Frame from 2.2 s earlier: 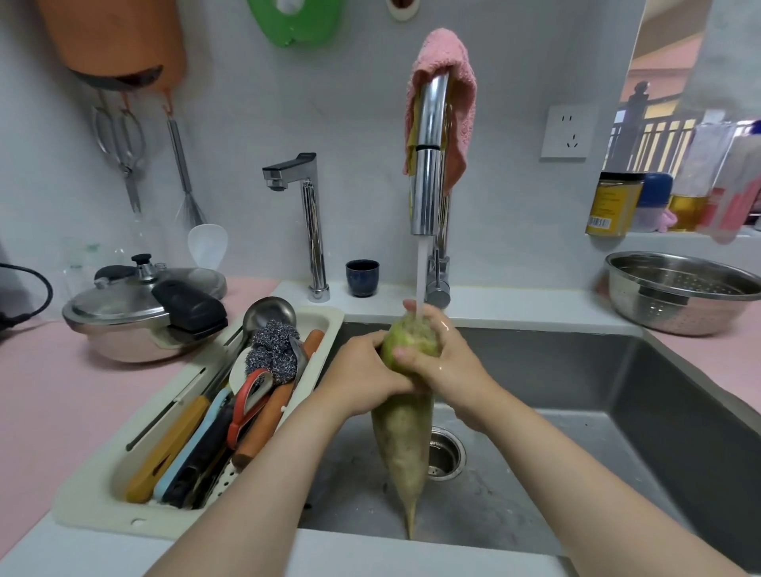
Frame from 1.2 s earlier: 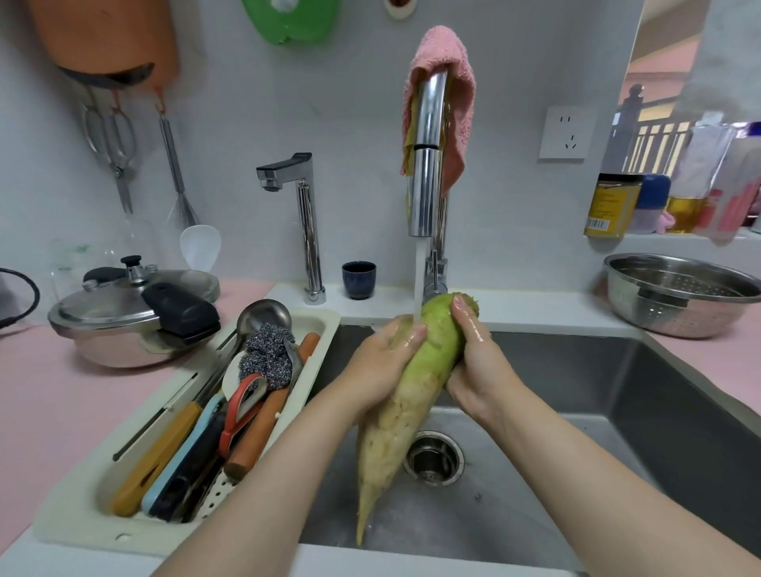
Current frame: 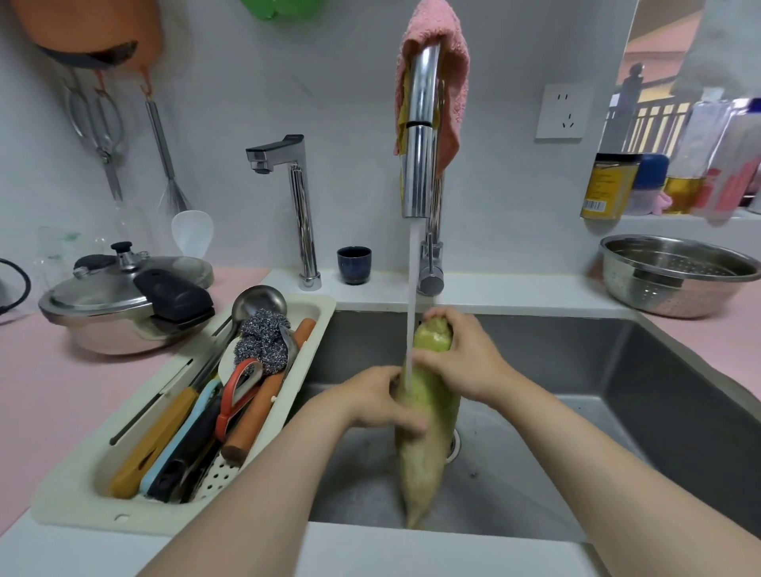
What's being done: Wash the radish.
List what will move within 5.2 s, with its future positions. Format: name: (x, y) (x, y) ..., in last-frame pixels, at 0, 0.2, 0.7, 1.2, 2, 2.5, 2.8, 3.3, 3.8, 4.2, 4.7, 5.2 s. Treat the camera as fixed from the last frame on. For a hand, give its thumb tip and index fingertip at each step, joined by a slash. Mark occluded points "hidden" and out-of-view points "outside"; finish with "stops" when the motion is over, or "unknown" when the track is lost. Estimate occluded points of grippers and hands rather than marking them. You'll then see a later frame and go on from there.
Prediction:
green and white radish: (428, 416) (426, 376) (423, 367) (416, 373) (433, 381) (432, 370) (433, 369) (429, 391) (419, 396) (424, 397) (431, 398) (432, 399)
left hand: (426, 427)/(421, 391) (430, 382)/(425, 351) (438, 392)/(403, 355) (422, 376)/(410, 382) (431, 407)/(437, 349) (431, 376)/(430, 338) (417, 353)/(413, 307) (412, 344)/(407, 323) (411, 325)/(396, 305) (424, 349)/(402, 303) (425, 342)/(410, 302) (435, 368)/(402, 316)
right hand: (406, 357)/(421, 319) (437, 304)/(466, 289) (462, 315)/(489, 324) (442, 422)/(410, 328) (435, 423)/(433, 363) (416, 403)/(427, 354) (411, 388)/(428, 355) (407, 383)/(417, 373) (415, 340)/(397, 363) (445, 325)/(413, 363) (440, 319)/(411, 355) (447, 330)/(417, 359)

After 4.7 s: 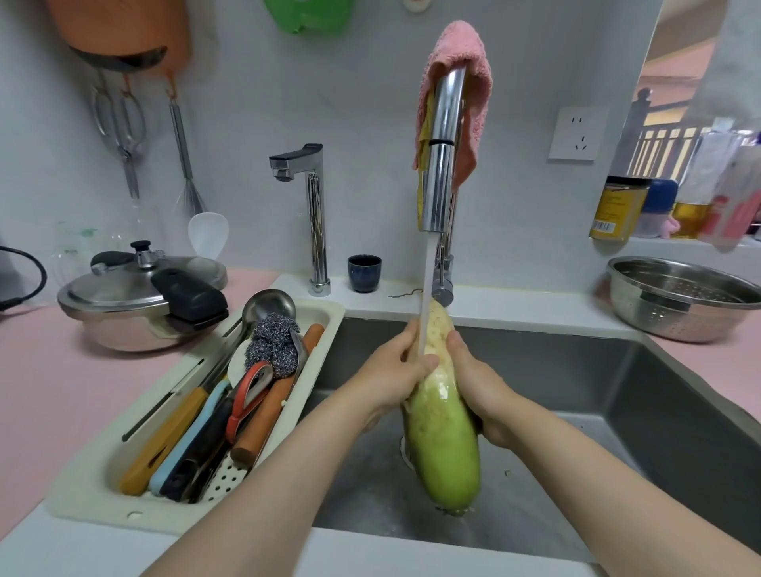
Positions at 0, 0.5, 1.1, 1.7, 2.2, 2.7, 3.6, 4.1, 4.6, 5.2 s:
green and white radish: (439, 410) (439, 411) (421, 403) (417, 408) (417, 430) (422, 438) (417, 442) (423, 443) (425, 441) (433, 440)
left hand: (435, 354)/(421, 314) (444, 380)/(413, 327) (420, 332)/(410, 316) (429, 345)/(416, 324) (421, 414)/(425, 365) (434, 435)/(430, 413) (427, 434)/(418, 419) (434, 442)/(422, 421) (438, 434)/(421, 416) (432, 406)/(433, 392)
right hand: (451, 332)/(420, 366) (457, 343)/(426, 370) (434, 339)/(419, 357) (427, 336)/(411, 351) (421, 367)/(437, 351) (419, 410)/(414, 361) (402, 390)/(402, 366) (407, 395)/(414, 366) (415, 360)/(408, 353) (431, 351)/(416, 339)

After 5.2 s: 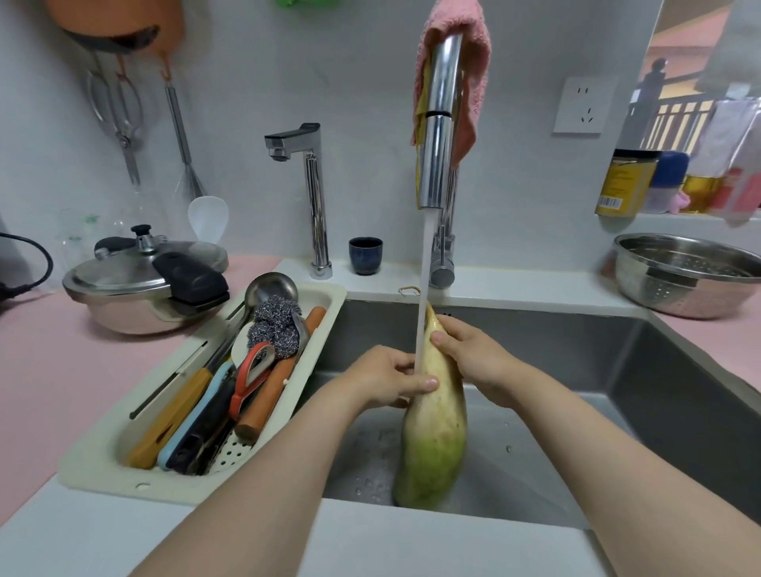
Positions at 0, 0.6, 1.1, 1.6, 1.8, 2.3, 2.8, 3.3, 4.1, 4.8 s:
green and white radish: (434, 416) (434, 418) (419, 418) (415, 419) (417, 422) (423, 427) (438, 381) (446, 365) (421, 388) (418, 388)
left hand: (432, 384)/(433, 370) (431, 397)/(434, 361) (411, 351)/(411, 326) (414, 341)/(395, 336) (416, 343)/(398, 340) (410, 335)/(410, 323) (461, 360)/(451, 325) (431, 336)/(433, 334) (435, 317)/(445, 319) (431, 303)/(445, 314)
right hand: (431, 329)/(416, 318) (428, 333)/(411, 316) (409, 390)/(403, 341) (400, 399)/(399, 355) (378, 372)/(395, 351) (397, 392)/(402, 357) (465, 312)/(464, 315) (476, 300)/(473, 305) (436, 310)/(442, 313) (434, 309)/(441, 308)

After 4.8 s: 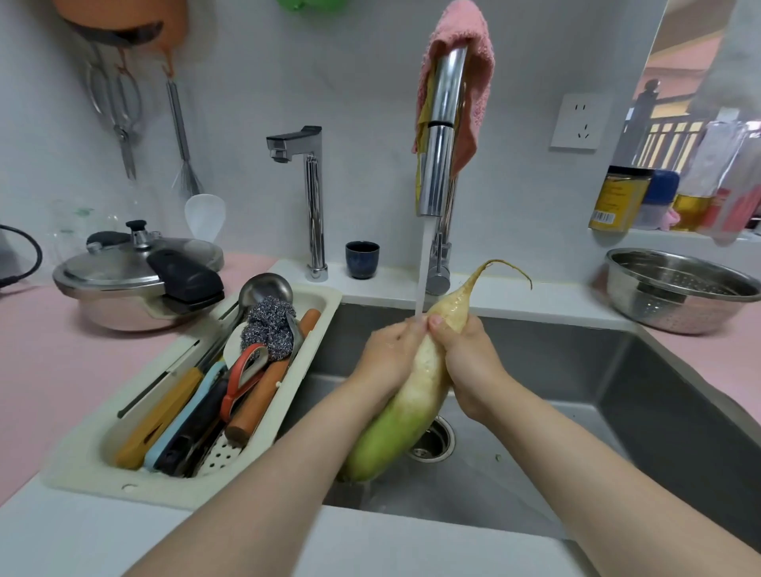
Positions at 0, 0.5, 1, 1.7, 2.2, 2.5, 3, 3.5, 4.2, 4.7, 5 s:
green and white radish: (411, 394) (413, 391) (412, 390) (441, 373) (428, 382) (426, 393) (424, 395) (423, 399) (410, 397) (410, 389) (416, 395)
left hand: (427, 310)/(441, 321) (419, 311)/(432, 324) (422, 310)/(430, 312) (430, 390)/(416, 359) (425, 388)/(409, 378) (437, 363)/(420, 359) (432, 307)/(445, 282) (439, 321)/(438, 284) (398, 301)/(404, 299) (387, 291)/(407, 291) (428, 309)/(423, 279)
right hand: (430, 315)/(436, 315) (431, 312)/(436, 312) (430, 312)/(435, 312) (484, 319)/(479, 340) (413, 423)/(390, 342) (393, 412)/(390, 336) (441, 301)/(417, 308) (450, 294)/(414, 309) (404, 293)/(402, 293) (408, 302)/(395, 305) (435, 298)/(413, 320)

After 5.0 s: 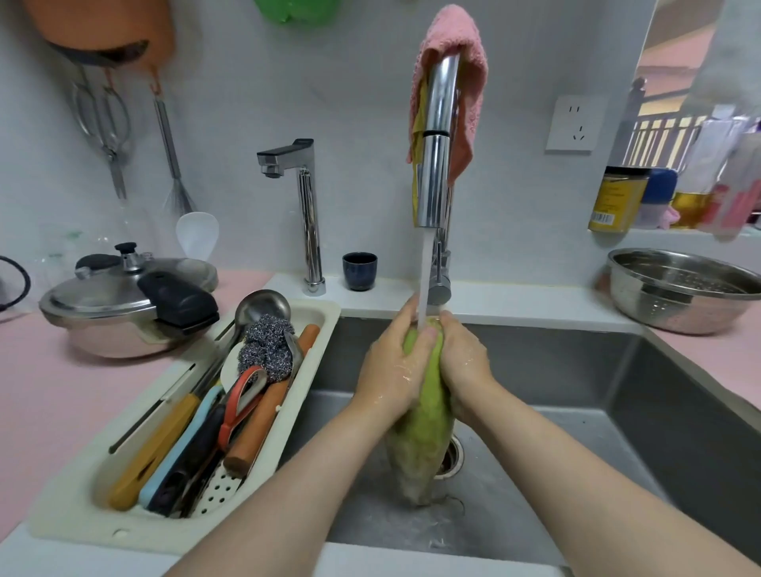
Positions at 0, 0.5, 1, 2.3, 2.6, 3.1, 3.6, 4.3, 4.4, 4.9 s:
green and white radish: (422, 413) (419, 420) (422, 420) (419, 418) (420, 417) (439, 418) (422, 419) (427, 401) (425, 398) (439, 383)
left hand: (431, 323)/(424, 291) (411, 323)/(402, 307) (410, 327)/(414, 363) (392, 368)/(379, 342) (407, 363)/(380, 341) (427, 361)/(427, 325) (435, 366)/(423, 328) (425, 367)/(413, 326) (420, 342)/(418, 327) (445, 378)/(453, 337)
right hand: (437, 310)/(416, 334) (418, 318)/(404, 328) (407, 339)/(414, 333) (402, 365)/(401, 330) (403, 368)/(406, 338) (414, 396)/(422, 334) (405, 419)/(417, 347) (444, 328)/(430, 331) (424, 333)/(430, 331) (463, 315)/(436, 341)

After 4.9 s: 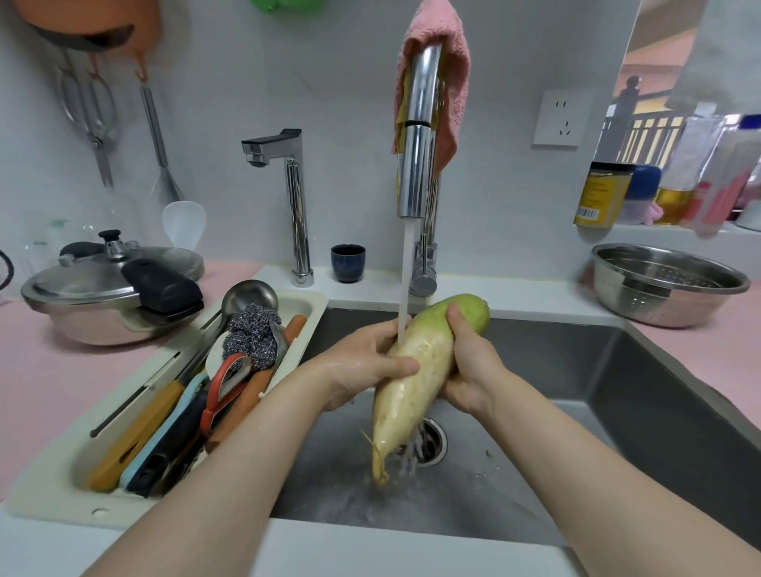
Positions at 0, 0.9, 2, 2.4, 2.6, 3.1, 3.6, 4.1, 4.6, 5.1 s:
green and white radish: (420, 371) (430, 344) (433, 341) (437, 378) (440, 386) (426, 404) (398, 432) (387, 438) stops
left hand: (425, 366)/(433, 326) (414, 345)/(427, 352) (411, 358)/(425, 335) (411, 388)/(394, 400) (405, 372)/(430, 372) (437, 352)/(444, 356) (430, 310)/(424, 337) (414, 314)/(396, 339) (411, 318)/(414, 316) (404, 335)/(410, 320)
right hand: (445, 305)/(419, 331) (450, 302)/(427, 317) (442, 304)/(427, 326) (442, 343)/(435, 371) (438, 357)/(428, 392) (415, 370)/(410, 408) (389, 389)/(381, 371) (360, 386)/(364, 348) (380, 382)/(377, 369) (385, 360)/(381, 351)

